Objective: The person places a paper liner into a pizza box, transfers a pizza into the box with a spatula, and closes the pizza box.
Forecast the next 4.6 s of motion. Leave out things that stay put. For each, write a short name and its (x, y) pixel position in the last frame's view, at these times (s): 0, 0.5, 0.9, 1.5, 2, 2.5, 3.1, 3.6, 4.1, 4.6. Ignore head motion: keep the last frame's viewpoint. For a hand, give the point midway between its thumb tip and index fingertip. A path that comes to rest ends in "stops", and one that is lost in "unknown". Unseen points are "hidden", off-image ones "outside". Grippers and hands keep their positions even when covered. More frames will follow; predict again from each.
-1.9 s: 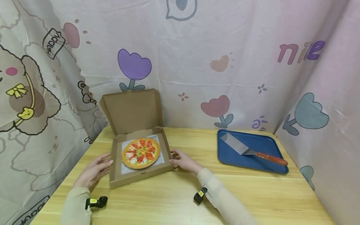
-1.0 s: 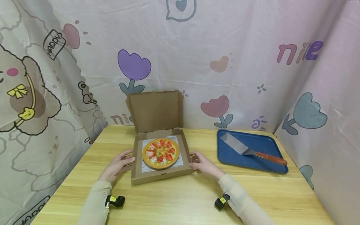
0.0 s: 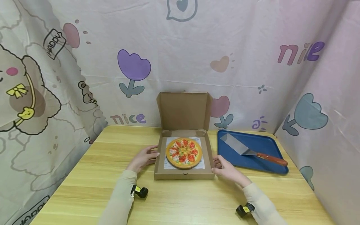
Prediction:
cardboard pizza box: (184, 136) (193, 136) (193, 136) (193, 135) (193, 135) (193, 135) (193, 135) (192, 133) stops
left hand: (154, 151) (162, 151) (162, 150) (160, 146) (160, 127) (162, 108) (165, 106) (164, 103) (164, 101) (167, 105)
right hand: (209, 166) (217, 169) (217, 169) (218, 159) (219, 126) (218, 108) (215, 109) (215, 106) (215, 103) (215, 111)

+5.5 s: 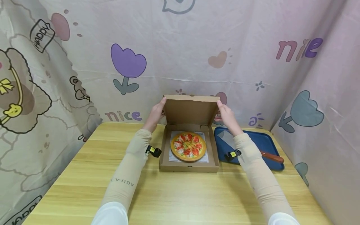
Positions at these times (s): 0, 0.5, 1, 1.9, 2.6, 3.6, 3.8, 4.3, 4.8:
cardboard pizza box: (190, 131) (190, 130) (190, 131) (190, 132) (190, 139) (189, 146) stops
left hand: (161, 98) (162, 101) (161, 105) (161, 118) (160, 132) (161, 147) (161, 149) (160, 151) (160, 152)
right hand: (214, 103) (213, 104) (215, 108) (215, 123) (214, 137) (212, 151) (211, 153) (211, 156) (211, 156)

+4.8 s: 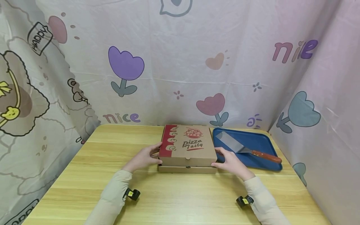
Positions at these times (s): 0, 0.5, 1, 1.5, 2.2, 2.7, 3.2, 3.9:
left hand: (158, 153) (152, 152) (153, 160) (155, 162) (155, 163) (156, 164) stops
right hand: (209, 157) (215, 158) (216, 163) (215, 164) (215, 166) stops

